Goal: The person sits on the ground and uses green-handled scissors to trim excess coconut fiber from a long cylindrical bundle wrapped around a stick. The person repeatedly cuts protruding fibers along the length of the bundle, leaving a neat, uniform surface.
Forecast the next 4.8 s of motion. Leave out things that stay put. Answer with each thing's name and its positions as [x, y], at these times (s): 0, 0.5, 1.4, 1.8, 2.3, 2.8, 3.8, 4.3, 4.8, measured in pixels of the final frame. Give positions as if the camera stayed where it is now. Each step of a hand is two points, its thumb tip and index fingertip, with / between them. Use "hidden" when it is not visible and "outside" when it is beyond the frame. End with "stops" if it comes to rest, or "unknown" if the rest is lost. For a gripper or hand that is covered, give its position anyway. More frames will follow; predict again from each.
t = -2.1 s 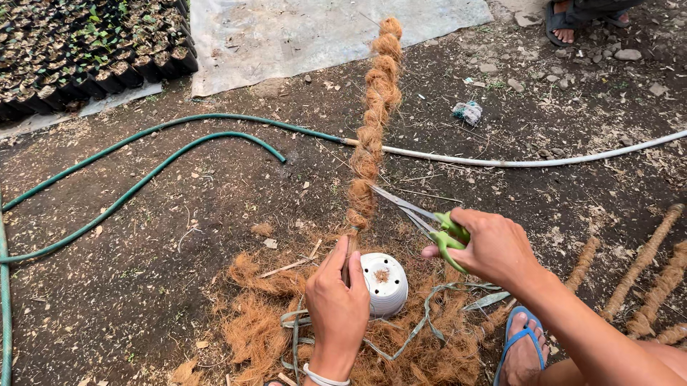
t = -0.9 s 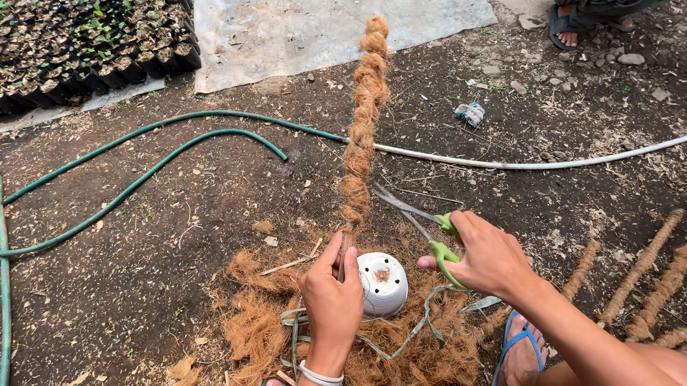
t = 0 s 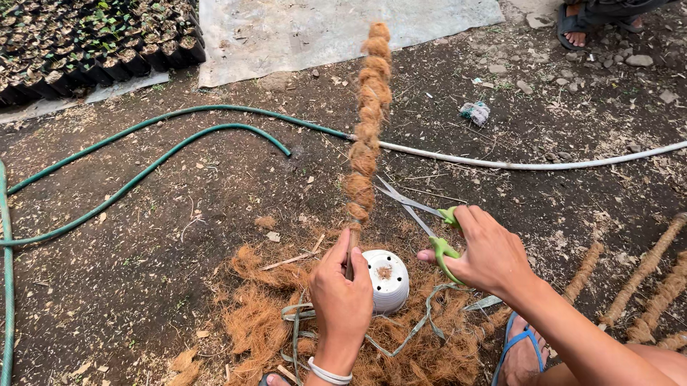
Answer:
coconut fiber-wrapped stick: [367, 144] [381, 150] [371, 154] [373, 154] [373, 155] [389, 161] [382, 154] [390, 149] [365, 152]
green-handled scissors: [429, 223] [438, 214] [428, 224] [423, 227] [424, 228] [428, 226] [440, 212] [429, 217] [415, 239]
left hand: [356, 247]/[345, 224] [360, 250]/[348, 225] [356, 251]/[342, 235] [364, 252]/[360, 250] [366, 253]/[364, 256] [370, 256]/[365, 252] [362, 253]/[359, 251] [369, 252]/[369, 252] [358, 246]/[353, 245]
right hand: [417, 258]/[455, 226] [430, 245]/[459, 240] [420, 262]/[457, 232] [410, 265]/[452, 230] [418, 252]/[446, 249] [417, 261]/[458, 241] [429, 245]/[464, 233] [419, 250]/[457, 236] [409, 275]/[446, 242]

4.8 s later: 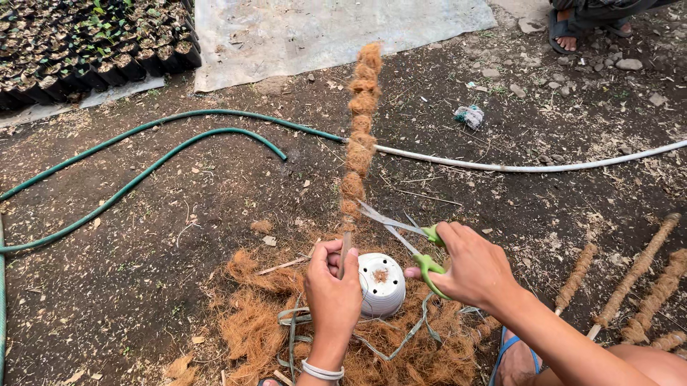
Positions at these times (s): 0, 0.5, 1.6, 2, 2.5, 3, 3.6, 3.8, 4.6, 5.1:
coconut fiber-wrapped stick: [360, 153] [357, 160] [339, 147] [340, 157] [339, 169] [333, 167] [340, 166] [342, 164] [341, 167] [323, 159]
green-handled scissors: [410, 240] [400, 237] [389, 220] [389, 214] [387, 222] [382, 224] [387, 218] [391, 218] [385, 221] [384, 224]
left hand: [353, 248]/[348, 246] [341, 254]/[332, 246] [321, 223]/[315, 223] [329, 240]/[323, 239] [331, 244]/[326, 246] [328, 245]/[320, 246] [331, 246]/[323, 245] [332, 248]/[324, 246] [325, 249]/[322, 248] [313, 238]/[310, 239]
right hand: [404, 277]/[442, 244] [401, 264]/[423, 250] [383, 256]/[419, 225] [376, 250]/[414, 208] [378, 259]/[419, 216] [388, 242]/[411, 237] [378, 249]/[417, 219] [389, 243]/[420, 232] [382, 251]/[419, 222] [379, 257]/[414, 238]

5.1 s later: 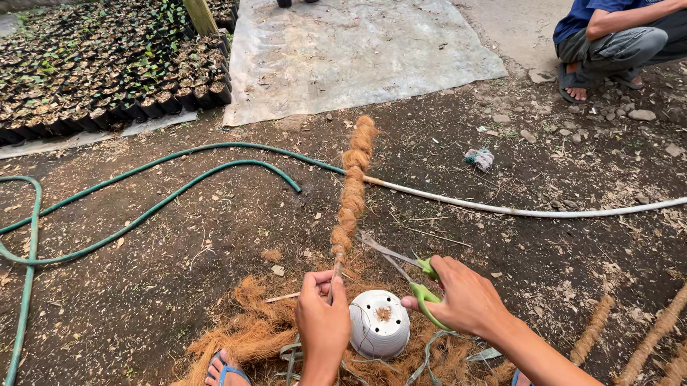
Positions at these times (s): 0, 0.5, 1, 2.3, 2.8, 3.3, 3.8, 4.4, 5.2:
coconut fiber-wrapped stick: [350, 204] [357, 201] [351, 202] [359, 197] [377, 196] [380, 200] [387, 206] [389, 207] [382, 201]
green-handled scissors: [406, 268] [399, 274] [403, 268] [405, 264] [427, 244] [426, 245] [431, 244] stops
left hand: [337, 279]/[334, 279] [342, 283]/[340, 282] [337, 281]/[335, 281] [343, 279]/[341, 275] [349, 283]/[354, 284] [355, 286]/[358, 285] [360, 292]/[360, 293] [359, 290]/[362, 291] [355, 289]/[362, 292]
right hand: [401, 301]/[435, 283] [393, 307]/[426, 284] [400, 290]/[426, 294] [401, 284]/[422, 288] [414, 273]/[457, 262] [425, 260]/[445, 266] [420, 273]/[457, 262] [422, 278]/[458, 260] [419, 276]/[460, 251]

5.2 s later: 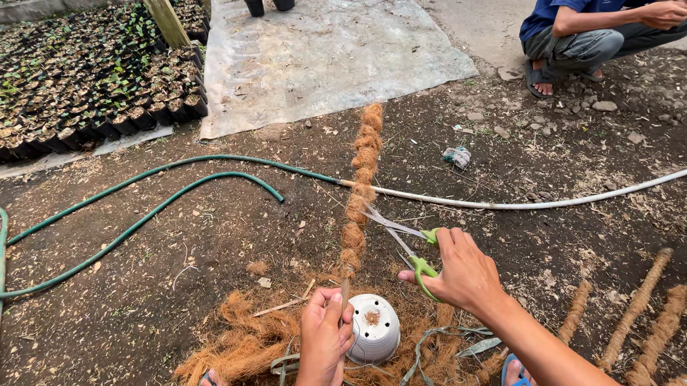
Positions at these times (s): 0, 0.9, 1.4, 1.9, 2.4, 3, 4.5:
coconut fiber-wrapped stick: [359, 204] [366, 204] [360, 204] [372, 207] [354, 199] [368, 199] [377, 202]
green-handled scissors: [411, 242] [414, 238] [417, 236] [423, 234] [425, 234] [422, 232] [418, 226]
left hand: [337, 293]/[343, 296] [353, 295]/[354, 300] [344, 294]/[343, 297] [348, 299]/[346, 302] [335, 292]/[341, 297] [346, 295]/[359, 299] [355, 301]/[374, 309]
right hand: [398, 276]/[437, 247] [400, 266]/[437, 248] [406, 265]/[441, 252] [413, 262]/[445, 258] [412, 260]/[447, 252] [417, 247]/[432, 252] [406, 255]/[442, 238]

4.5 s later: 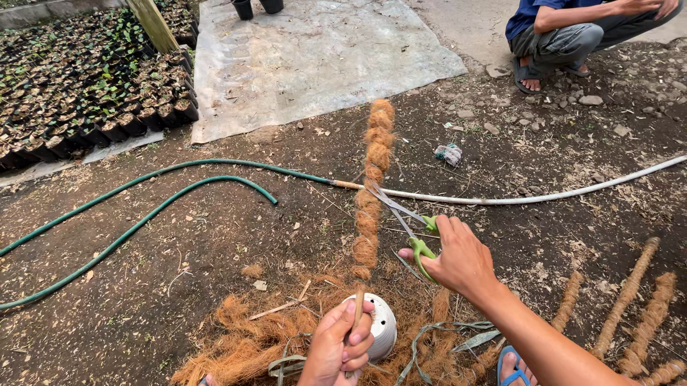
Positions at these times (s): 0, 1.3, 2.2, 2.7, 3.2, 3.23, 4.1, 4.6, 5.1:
coconut fiber-wrapped stick: [369, 202] [360, 201] [355, 205] [382, 206] [360, 204] [361, 204] [383, 206] [360, 203] [386, 199]
green-handled scissors: [411, 225] [417, 226] [423, 221] [426, 216] [425, 218] [425, 218] [430, 214] [438, 202] [413, 223]
left hand: [349, 301]/[368, 309] [346, 300]/[363, 312] [348, 302]/[364, 311] [366, 309]/[381, 321] [350, 304]/[366, 313] [352, 305]/[367, 313] [362, 308]/[376, 321] [348, 304]/[363, 314] [388, 293]/[408, 303]
right hand: [399, 254]/[435, 236] [406, 249]/[441, 242] [409, 246]/[446, 239] [412, 242]/[452, 229] [413, 244]/[448, 224] [412, 245]/[448, 224] [415, 240]/[453, 218] [428, 227]/[453, 239] [389, 247]/[393, 249]

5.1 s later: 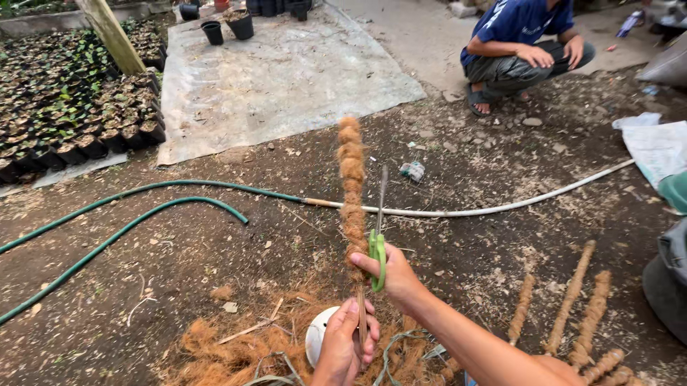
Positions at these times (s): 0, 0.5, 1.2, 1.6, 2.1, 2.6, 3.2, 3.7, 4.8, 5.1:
coconut fiber-wrapped stick: [352, 209] [300, 278] [309, 290] [285, 304] [286, 313] [292, 298] [293, 298] [292, 299] [293, 302] [302, 302]
green-handled scissors: [378, 231] [340, 300] [355, 253] [359, 260] [357, 265] [350, 272] [349, 270] [352, 264] [354, 266] [351, 270]
left hand: [356, 299]/[375, 308] [297, 262]/[307, 256] [313, 269]/[313, 264] [300, 275]/[298, 271] [298, 286]/[299, 286] [299, 282]/[293, 279] [300, 277]/[284, 274] [298, 282]/[286, 276] [300, 276]/[279, 271] [313, 287]/[292, 277]
right hand: [356, 254]/[360, 257] [324, 338]/[327, 320] [354, 286]/[381, 251] [358, 294]/[381, 250] [360, 295]/[386, 274] [348, 311]/[376, 273] [343, 311]/[372, 265] [352, 292]/[377, 283] [348, 300]/[379, 273] [347, 306]/[377, 265]

